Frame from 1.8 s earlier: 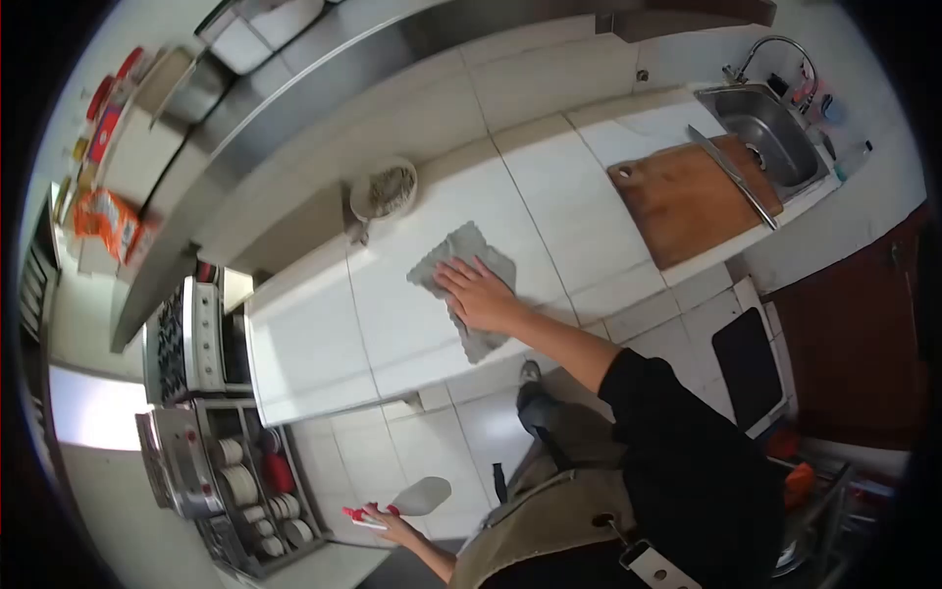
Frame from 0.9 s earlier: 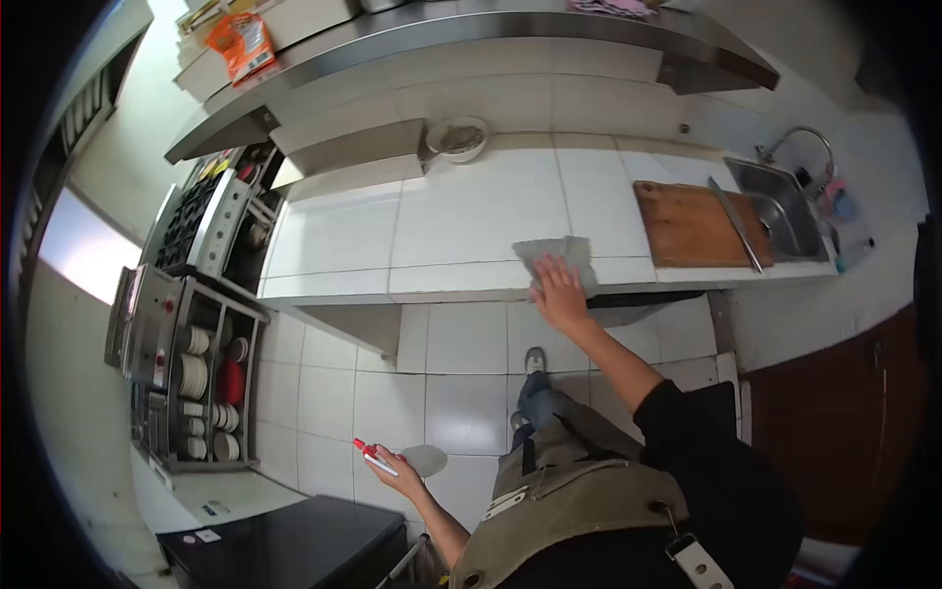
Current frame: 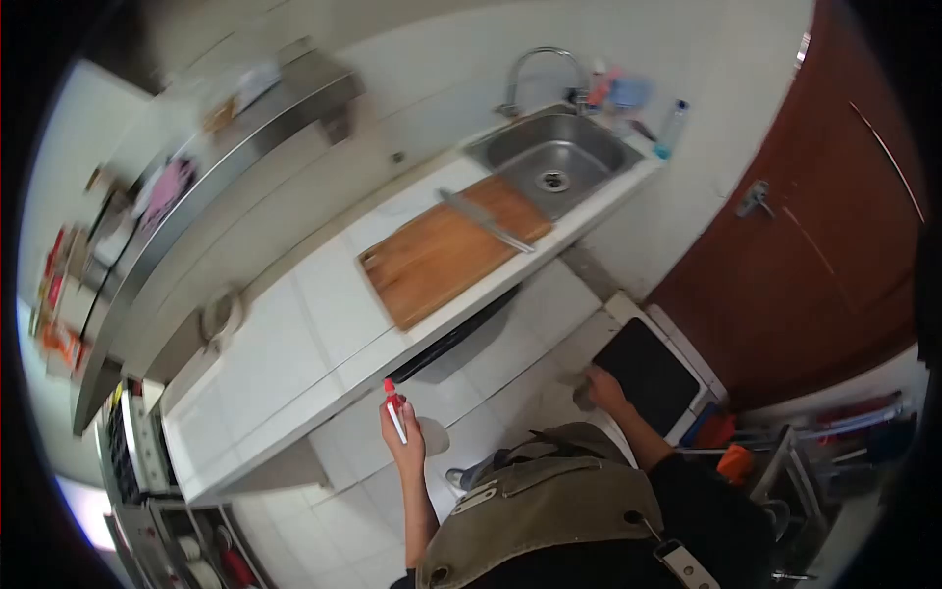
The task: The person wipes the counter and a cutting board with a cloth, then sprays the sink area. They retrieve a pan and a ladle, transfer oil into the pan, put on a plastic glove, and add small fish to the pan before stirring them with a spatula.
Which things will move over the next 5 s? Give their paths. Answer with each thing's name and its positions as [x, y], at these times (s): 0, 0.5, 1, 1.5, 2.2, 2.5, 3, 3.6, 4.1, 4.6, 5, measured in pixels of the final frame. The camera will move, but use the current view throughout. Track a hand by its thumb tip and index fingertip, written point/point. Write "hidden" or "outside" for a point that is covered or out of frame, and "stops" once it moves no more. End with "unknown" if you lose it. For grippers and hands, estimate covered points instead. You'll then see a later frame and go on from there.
pink and grey cleaning cloth: [586, 393] [687, 416] [691, 370] [692, 334] [666, 294] [651, 274] [587, 317] [437, 288] [398, 259] [388, 198] [392, 196]
spray bottle with red and white trigger: [415, 428] [632, 196] [644, 123] [648, 114] [641, 122] stops
left hand: [405, 404]/[402, 401] [649, 167]/[644, 164] [657, 104]/[655, 104] [661, 99]/[658, 94] [669, 140]/[668, 130] [625, 206]/[623, 200] [563, 338]/[557, 318] [401, 310]/[398, 302] [374, 264]/[367, 250] [359, 196]/[345, 192] [367, 216]/[364, 207]
right hand: [590, 385]/[582, 374] [700, 416]/[700, 408] [682, 376]/[679, 376] [690, 335]/[691, 335] [691, 330]/[693, 330] [659, 274]/[657, 274] [588, 279]/[576, 274] [448, 252]/[436, 255] [419, 225]/[411, 218] [410, 167]/[410, 167] [420, 183]/[415, 182]

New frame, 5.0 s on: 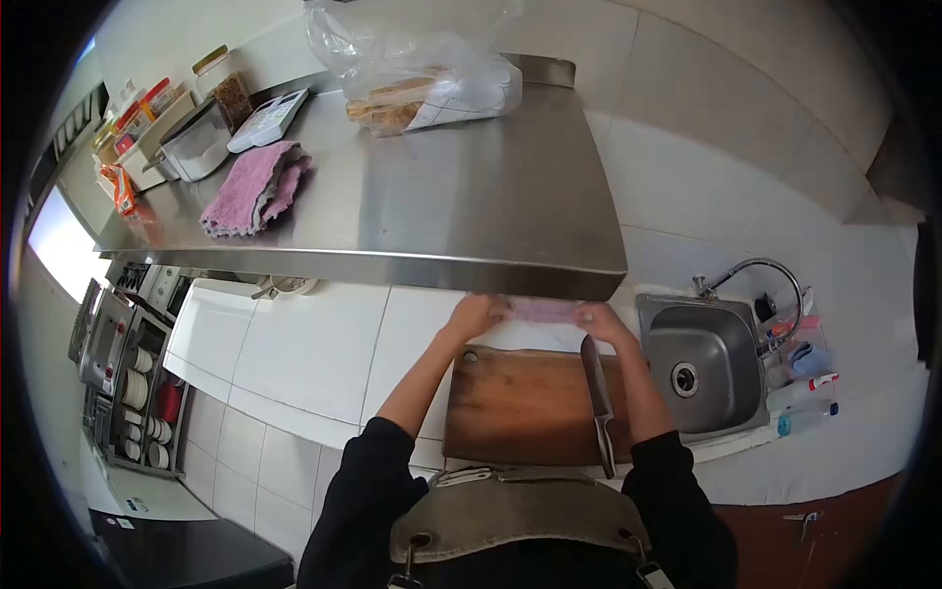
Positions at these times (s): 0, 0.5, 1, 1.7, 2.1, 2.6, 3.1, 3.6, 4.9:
left hand: [502, 313]/[505, 299] [530, 328]/[530, 300] [469, 342]/[463, 316] [243, 455]/[235, 431] [174, 480]/[187, 485] [124, 446]/[131, 449] [111, 413]/[116, 413] [95, 355]/[100, 353] [175, 219]/[182, 218]
right hand: [577, 318]/[574, 310] [532, 328]/[540, 308] [504, 345]/[503, 326] [253, 485]/[238, 466] [184, 516]/[184, 514] [125, 472]/[128, 472] [101, 432]/[105, 433] [85, 365]/[87, 363] [167, 223]/[177, 217]

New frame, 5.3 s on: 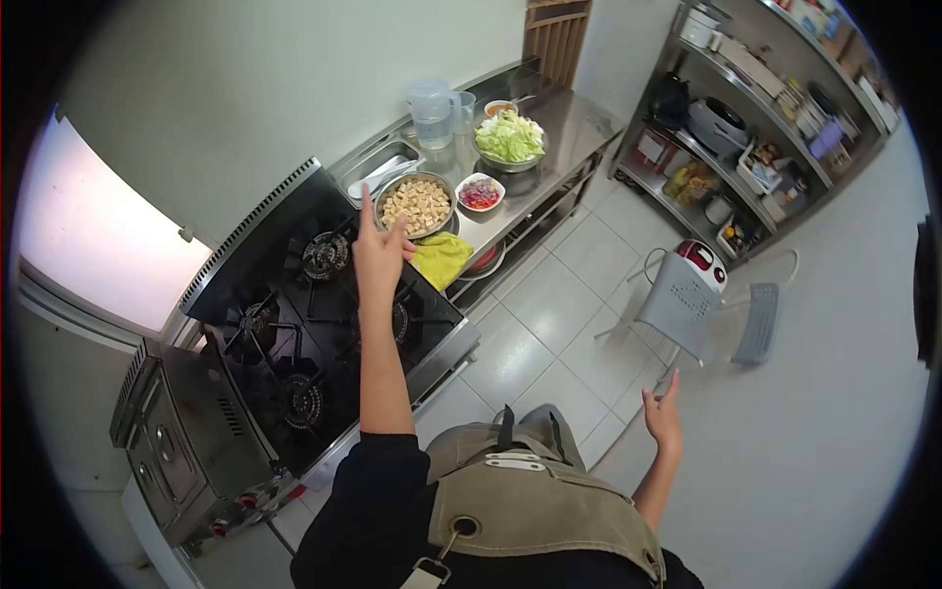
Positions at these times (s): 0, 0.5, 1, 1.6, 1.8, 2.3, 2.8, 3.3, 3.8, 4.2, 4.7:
small white bowl of chopped onion and chili: [480, 193] [480, 193] [480, 193] [480, 193] [480, 193] [478, 195] [462, 178] [453, 163] stops
left hand: [402, 221]/[362, 192] [460, 243]/[425, 228] [463, 241]/[425, 234] [484, 201]/[443, 199] [491, 202]/[449, 205] [487, 191]/[497, 204] [467, 173]/[478, 183] [460, 157]/[468, 164] [490, 190]/[497, 195] [487, 221]/[489, 226] [412, 430]/[412, 418]
right hand: [644, 392]/[678, 369] [602, 228]/[610, 209] [546, 144]/[545, 117] [553, 178]/[541, 156] [552, 177]/[541, 155] [553, 179]/[541, 158] [554, 180]/[543, 158] [549, 184]/[539, 157] [534, 178]/[527, 161] [506, 191]/[499, 164] [442, 359]/[451, 347]

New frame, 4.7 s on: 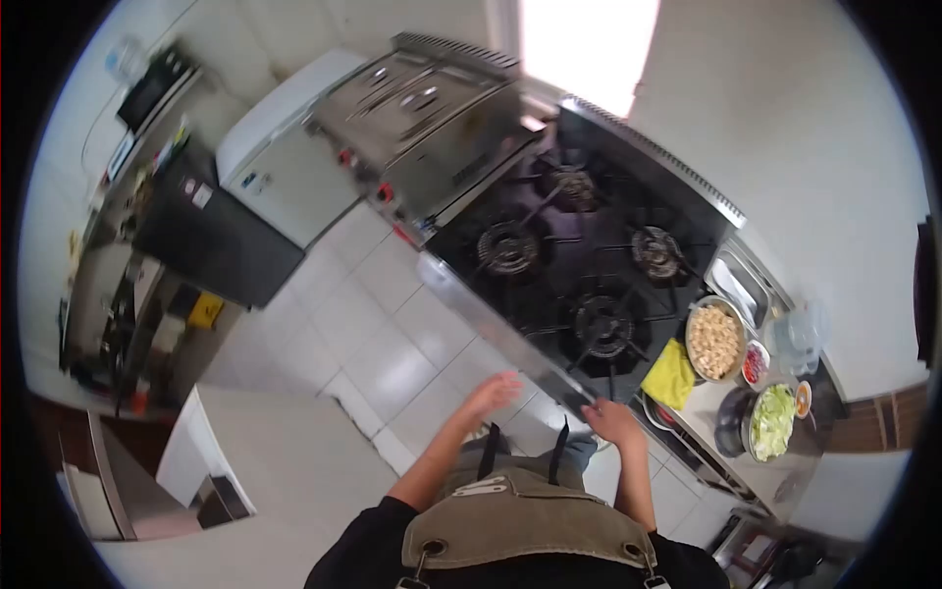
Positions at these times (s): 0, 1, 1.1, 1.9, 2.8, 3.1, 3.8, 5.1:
pan with orange wooden handle: hidden [495, 295] [495, 295] [495, 295] [495, 295] [500, 296] [498, 304] [480, 316]
left hand: [506, 380]/[516, 375] [473, 475]/[453, 472] [457, 463]/[441, 459] [468, 352]/[462, 337] [494, 320]/[496, 319] [493, 312]/[490, 304] [508, 316]/[501, 307] [502, 329]/[497, 315]
right hand: [585, 408]/[595, 412] [488, 469]/[485, 455] [471, 454]/[465, 439] [505, 321]/[516, 317] [501, 313]/[502, 312] [505, 317]/[508, 317] [515, 316]/[516, 314] unknown

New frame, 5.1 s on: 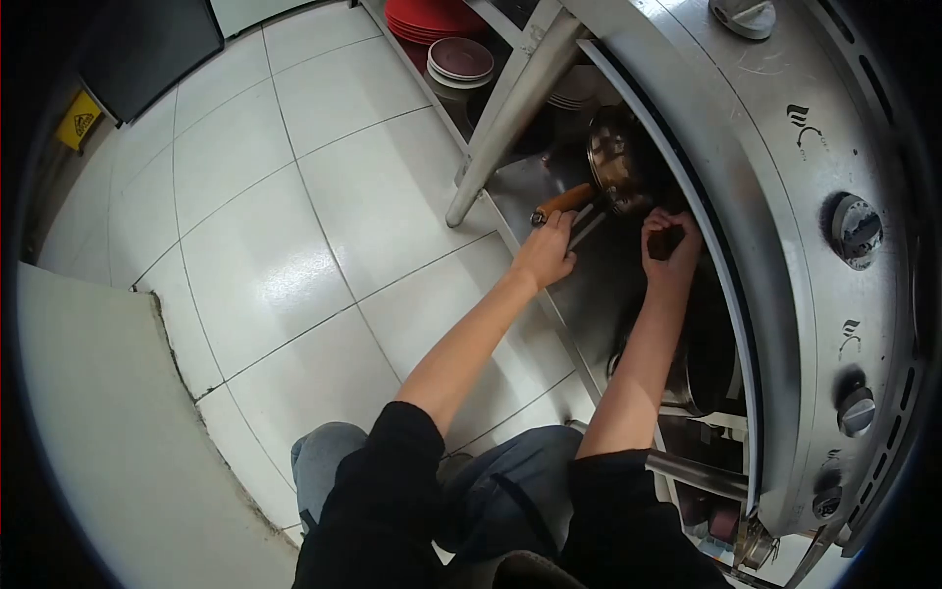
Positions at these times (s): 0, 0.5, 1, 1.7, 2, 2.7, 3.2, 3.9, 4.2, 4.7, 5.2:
stainless steel pan with wire handle: [624, 159] [597, 196] [483, 289] [305, 276] [274, 282] [259, 298] [269, 310] [255, 293] [258, 274] hidden hidden
dark pan with brown wooden handle: hidden hidden [656, 218] [610, 223] [621, 217] [634, 228] [635, 226] [626, 230] [626, 230] hidden hidden
left hand: [570, 253]/[572, 213] [491, 270]/[507, 232] [335, 390]/[347, 350] [274, 445]/[257, 410] [271, 451]/[248, 417] [273, 465]/[249, 431] [282, 467]/[256, 434] [296, 463]/[285, 423] [289, 473]/[293, 413] unknown

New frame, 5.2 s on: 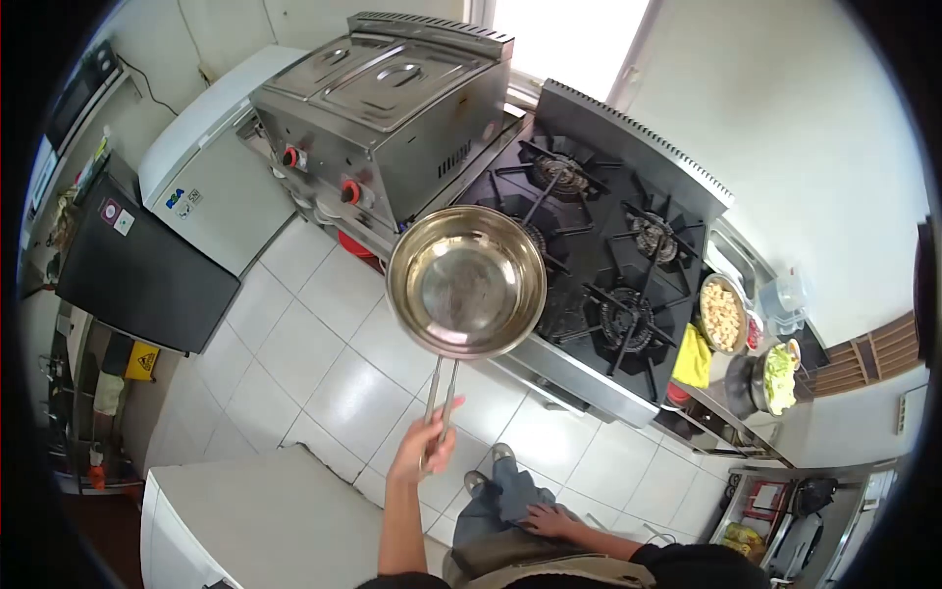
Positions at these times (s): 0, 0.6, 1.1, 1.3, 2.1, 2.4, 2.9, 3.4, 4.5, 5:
stainless steel pan with wire handle: [467, 281] [533, 225] [532, 222] [532, 222] [532, 222] hidden hidden hidden hidden hidden
left hand: [440, 420]/[458, 402] [472, 308]/[507, 317] [350, 474]/[357, 477] [334, 508]/[343, 512] [235, 292]/[241, 295] [217, 285]/[224, 293] [202, 377]/[212, 388] [166, 414]/[175, 416] [116, 435]/[122, 437] [100, 434]/[105, 435]
right hand: [526, 532]/[520, 520] [524, 476]/[521, 467] [400, 427]/[392, 419] [331, 390]/[325, 383] [262, 113]/[267, 116] [243, 75]/[248, 79] [131, 202]/[131, 206] [59, 297]/[59, 298] [50, 283]/[54, 279] [46, 297]/[48, 285]

